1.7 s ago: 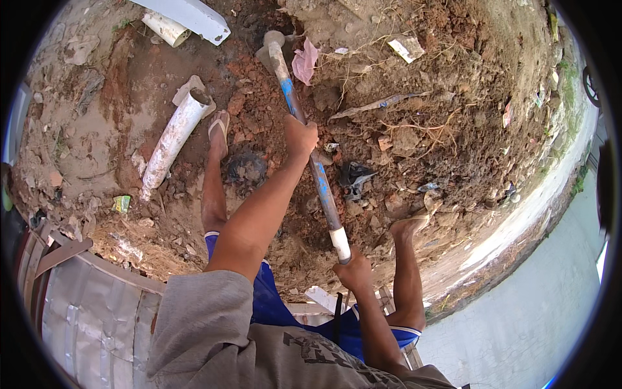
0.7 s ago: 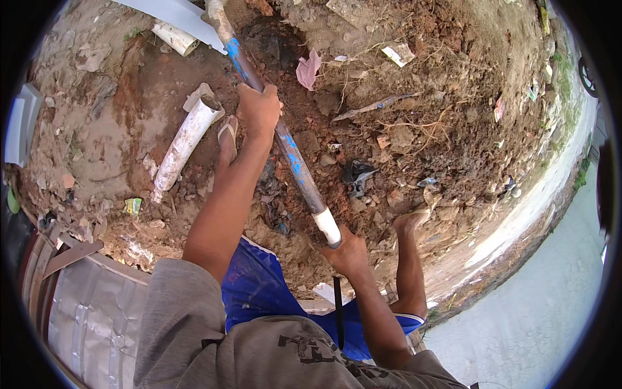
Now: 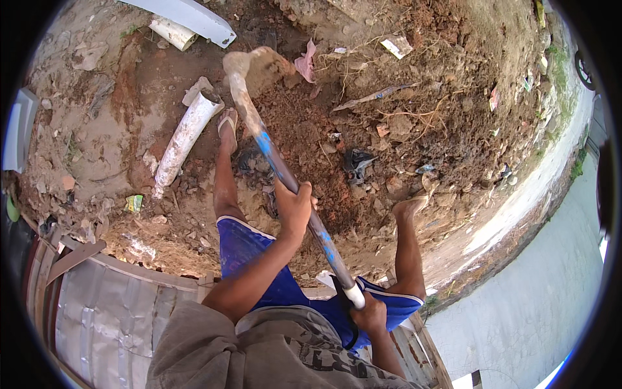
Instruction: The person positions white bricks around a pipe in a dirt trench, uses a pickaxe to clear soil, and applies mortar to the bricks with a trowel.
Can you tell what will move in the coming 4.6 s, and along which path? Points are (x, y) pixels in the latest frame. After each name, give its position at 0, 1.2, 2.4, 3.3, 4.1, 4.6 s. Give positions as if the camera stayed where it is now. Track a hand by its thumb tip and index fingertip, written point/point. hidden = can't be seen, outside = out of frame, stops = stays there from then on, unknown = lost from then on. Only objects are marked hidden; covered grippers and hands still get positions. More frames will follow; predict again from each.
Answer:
hoe with blue-marked handle: (284, 175) (301, 128) (301, 92) (310, 208) (287, 115) (298, 196)
left hand: (308, 182)/(294, 177) (308, 111)/(296, 113) (296, 73)/(284, 75) (331, 218)/(321, 214) (289, 94)/(279, 94) (306, 186)/(295, 185)
right hand: (346, 292)/(355, 278) (332, 248)/(341, 239) (335, 197)/(344, 199) (353, 331)/(362, 321) (322, 213)/(328, 207) (340, 304)/(346, 301)

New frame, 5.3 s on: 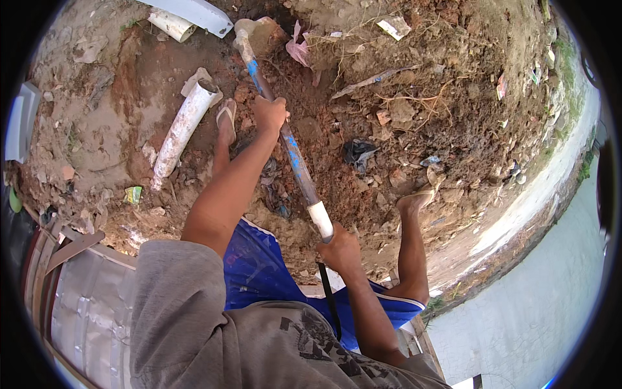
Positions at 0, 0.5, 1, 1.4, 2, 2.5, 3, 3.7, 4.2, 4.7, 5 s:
hoe with blue-marked handle: (278, 119) (313, 200) (284, 147) (312, 129) (347, 255) (272, 97) (299, 177) (217, 169) (147, 130) (135, 132) (138, 124)
long white block: (194, 12) (194, 12) (194, 12) (194, 12) (194, 12) (194, 12) (194, 12) (194, 12) (194, 12) (194, 12) outside
left hand: (286, 107)/(277, 108) (324, 202)/(313, 199) (291, 132)/(280, 133) (316, 115)/(306, 116) (361, 272)/(349, 266) (280, 85)/(269, 87) (307, 170)/(295, 168) (235, 176)/(226, 169) (156, 150)/(153, 138) (141, 152)/(136, 140) (143, 159)/(139, 143)
right hand: (322, 245)/(333, 235) (348, 328)/(356, 317) (332, 274)/(342, 258) (341, 251)/(350, 242) (356, 370)/(364, 365) (314, 225)/(325, 218) (333, 299)/(338, 287) (293, 316)/(304, 301) (159, 229)/(172, 201) (185, 52)/(204, 15) (162, 4)/outside

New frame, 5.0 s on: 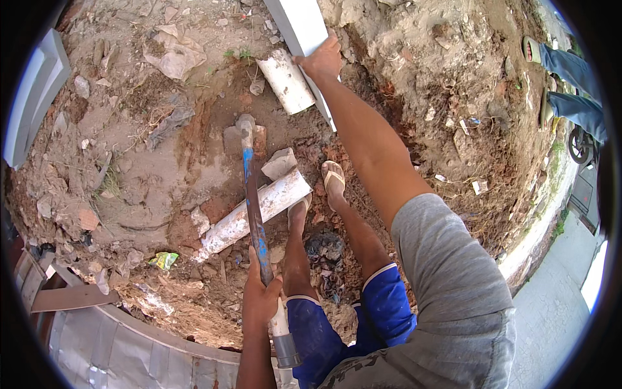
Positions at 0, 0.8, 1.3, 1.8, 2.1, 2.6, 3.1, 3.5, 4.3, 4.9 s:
hoe with blue-marked handle: (257, 224) (255, 208) (253, 206) (248, 194) (252, 197) (256, 201) (253, 201) (246, 200) (265, 256) (267, 230)
long white block: (303, 34) (377, 100) (362, 101) (356, 96) (354, 88) (358, 96) (367, 113) stops
left hand: (279, 277)/(251, 246) (270, 271)/(242, 238) (271, 287)/(242, 256) (266, 292)/(237, 267) (266, 291)/(237, 264) (262, 278)/(235, 248) (251, 250)/(235, 224) (254, 221)/(246, 210) (271, 256)/(267, 257) (262, 236)/(254, 232)
right hand: (295, 60)/(335, 33) (383, 119)/(404, 103) (367, 120)/(387, 99) (360, 113)/(380, 88) (363, 117)/(381, 92) (365, 119)/(390, 92) (360, 239)/(364, 227) (385, 258)/(383, 248) (385, 330)/(389, 319) (410, 326)/(412, 310)

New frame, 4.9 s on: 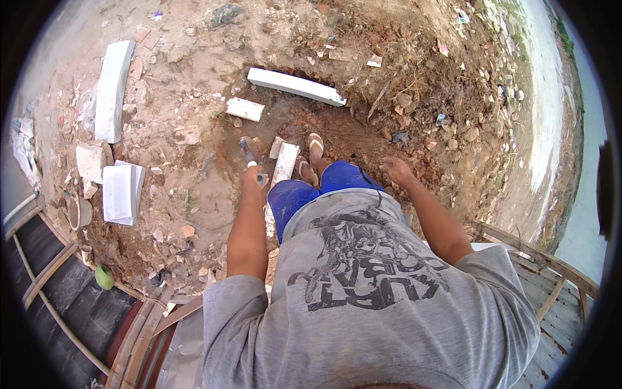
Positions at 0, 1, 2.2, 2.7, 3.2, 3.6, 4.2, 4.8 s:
hoe with blue-marked handle: (250, 159) (216, 159) (58, 197) (72, 198) (82, 209) (93, 206) stops
shorter white brick: (118, 193) (118, 193) (118, 193) (118, 193) (118, 193) (121, 190) (132, 184) (149, 176)
left hand: (257, 167)/(256, 169) (209, 164)/(213, 163) (81, 217)/(79, 205) (76, 229)/(78, 225) (103, 238)/(98, 240) (118, 201)/(105, 205) (132, 203)/(120, 207) (151, 200)/(149, 207)
right hand: (377, 167)/(381, 160) (386, 174)/(386, 168) (125, 175)/(125, 156) (243, 156)/(246, 148) (251, 172)/(265, 167) (281, 167)/(298, 156) (163, 181)/(178, 171) (156, 171)/(164, 166)

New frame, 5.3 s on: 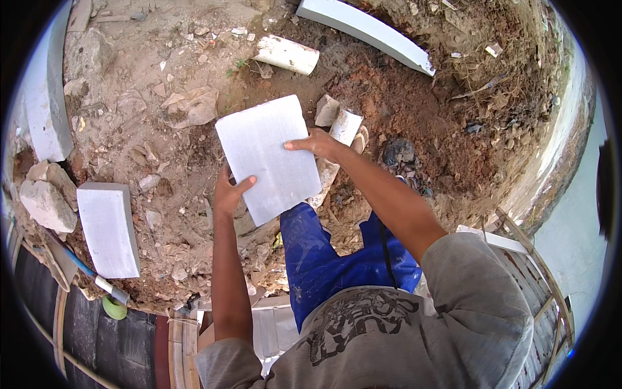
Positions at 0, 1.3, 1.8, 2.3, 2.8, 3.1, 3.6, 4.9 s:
shorter white brick: (269, 159) (290, 102) (286, 109) (293, 104) (283, 108) (285, 106) (287, 108) (296, 107)
longer white brick: (108, 230) (108, 230) (108, 230) (108, 230) (108, 230) (108, 230) (108, 230) (123, 214)
left hand: (258, 178)/(235, 157) (296, 103)/(279, 113) (296, 103)/(283, 118) (290, 97)/(272, 110) (285, 103)/(262, 116) (287, 98)/(256, 119) (168, 205)/(163, 208) (123, 240)/(133, 224)
right hand: (284, 146)/(291, 143) (315, 118)/(314, 106) (324, 136)/(320, 104) (312, 126)/(306, 105) (310, 137)/(305, 111) (309, 134)/(305, 106) (319, 124)/(310, 93) (327, 221)/(333, 183)

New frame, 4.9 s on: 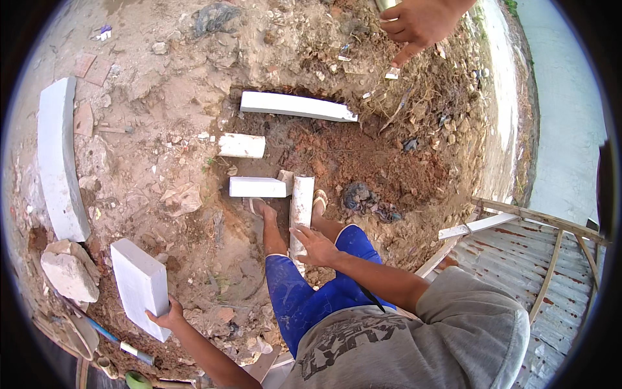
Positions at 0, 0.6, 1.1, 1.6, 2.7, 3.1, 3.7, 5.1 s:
shorter white brick: (258, 187) (258, 187) (258, 187) (258, 187) (255, 186) (244, 191) (254, 204) (234, 242)
longer white brick: (141, 289) (333, 218) (365, 201) (360, 199) (351, 206) (348, 205) (338, 200) (270, 158)
left hand: (144, 308)/(151, 298) (319, 218)/(322, 218) (328, 243)/(306, 235) (297, 280)/(269, 280) (261, 176)/(249, 167) (250, 179)/(241, 205) (265, 209)/(242, 214) (248, 259)/(218, 255)
right hand: (298, 258)/(293, 229) (341, 239)/(336, 220) (372, 210)/(367, 197) (371, 208)/(366, 196) (362, 235)/(372, 217) (363, 231)/(373, 212) (351, 216)/(359, 201) (284, 183)/(291, 171)

